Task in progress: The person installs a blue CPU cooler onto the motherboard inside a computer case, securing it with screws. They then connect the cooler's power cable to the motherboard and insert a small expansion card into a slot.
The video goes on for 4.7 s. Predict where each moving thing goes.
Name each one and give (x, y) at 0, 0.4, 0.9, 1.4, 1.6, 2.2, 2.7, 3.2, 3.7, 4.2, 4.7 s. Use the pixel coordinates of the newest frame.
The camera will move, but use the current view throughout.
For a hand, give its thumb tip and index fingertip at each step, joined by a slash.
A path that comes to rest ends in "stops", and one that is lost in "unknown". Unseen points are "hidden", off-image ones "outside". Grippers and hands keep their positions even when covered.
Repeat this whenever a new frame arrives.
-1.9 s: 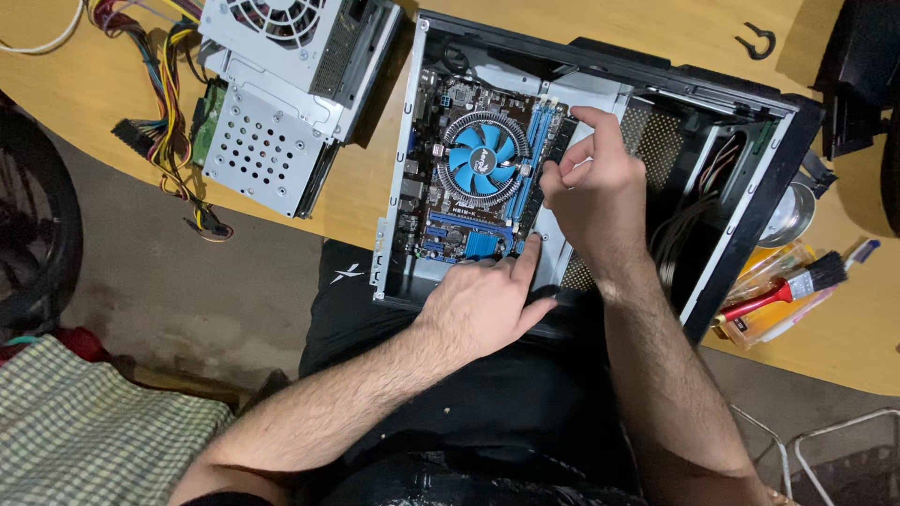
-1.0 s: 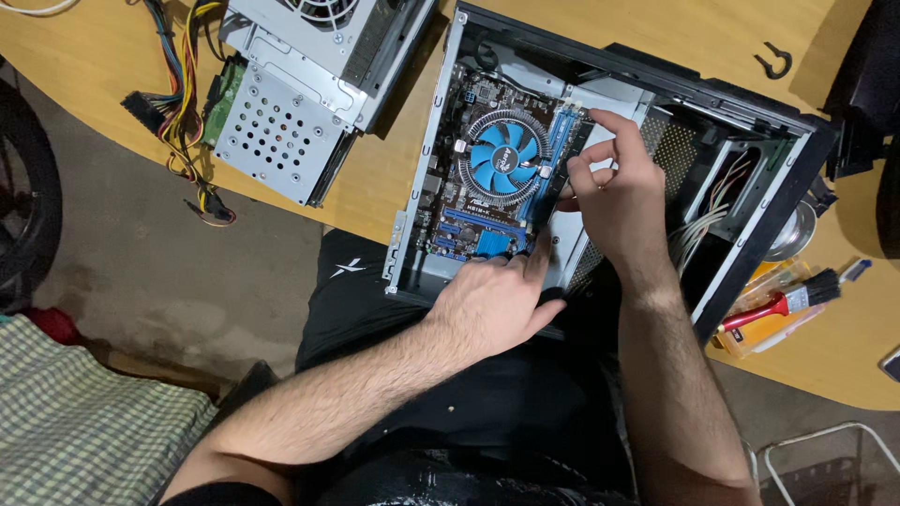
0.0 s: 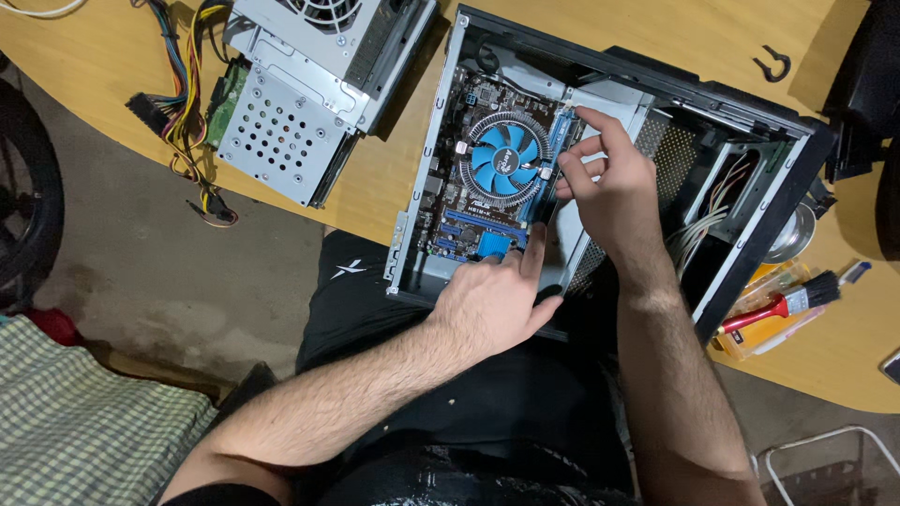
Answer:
black RAM stick: (555, 171) (555, 168) (560, 161) (564, 154) (564, 154) (564, 154) (567, 157) (550, 175) (548, 169) stops
left hand: (555, 299)/(537, 226) (554, 298)/(538, 226) (534, 245)/(543, 211) (529, 227)/(549, 194) (529, 226)/(549, 198) (525, 236)/(544, 195) (525, 240)/(545, 212) (521, 246)/(505, 264) (529, 227)/(512, 227) stops
right hand: (569, 158)/(577, 113) (575, 148)/(576, 110) (580, 126)/(579, 110) (583, 115)/(583, 115) (583, 116)/(585, 117) (581, 116)/(582, 123) (598, 115)/(591, 119) (574, 129)/(572, 146) (569, 118)/(574, 155) (568, 115)/(576, 138) (564, 114)/(570, 134)

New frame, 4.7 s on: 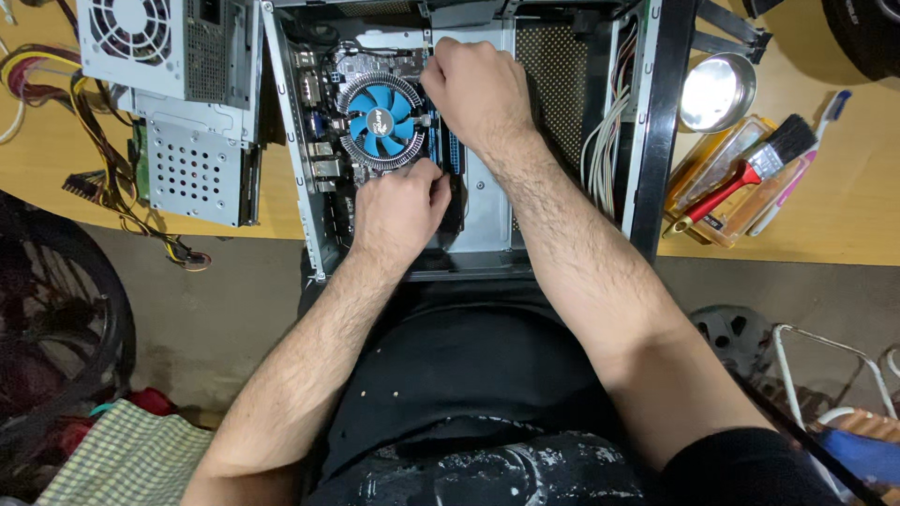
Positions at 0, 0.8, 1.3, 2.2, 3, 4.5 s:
left hand: (442, 179)/(428, 186) (442, 179)/(430, 185) (447, 178)/(434, 184) (434, 192)/(438, 189) (493, 293)/(449, 217) (432, 190)/(431, 192)
right hand: (433, 59)/(453, 77) (442, 62)/(454, 77) (463, 48)/(435, 29) (437, 56)/(432, 54) (461, 79)/(460, 52) (474, 145)/(468, 140)

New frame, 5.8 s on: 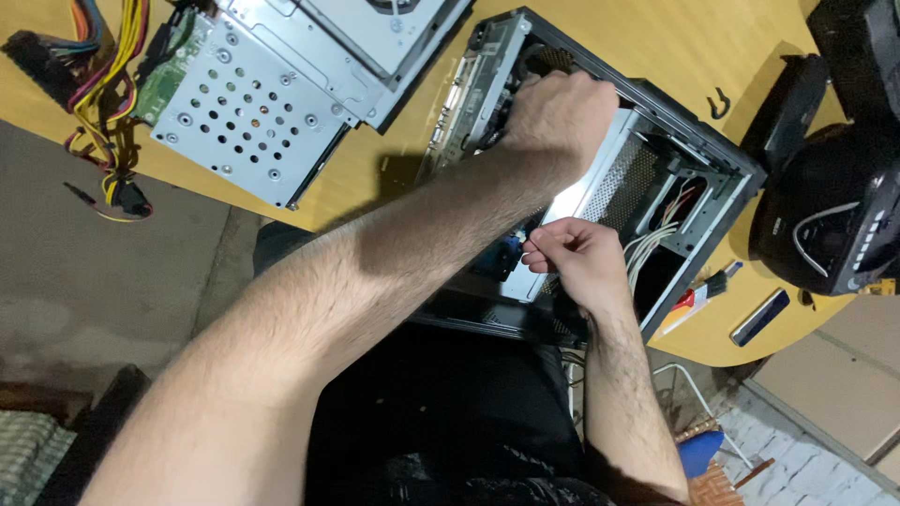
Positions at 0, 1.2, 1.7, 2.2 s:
left hand: (593, 130)/(584, 128) (547, 225)/(574, 199) (550, 217)/(571, 188) (537, 233)/(570, 186)
right hand: (533, 232)/(532, 239) (573, 130)/(568, 129) (568, 124)/(559, 136) (591, 134)/(582, 115)

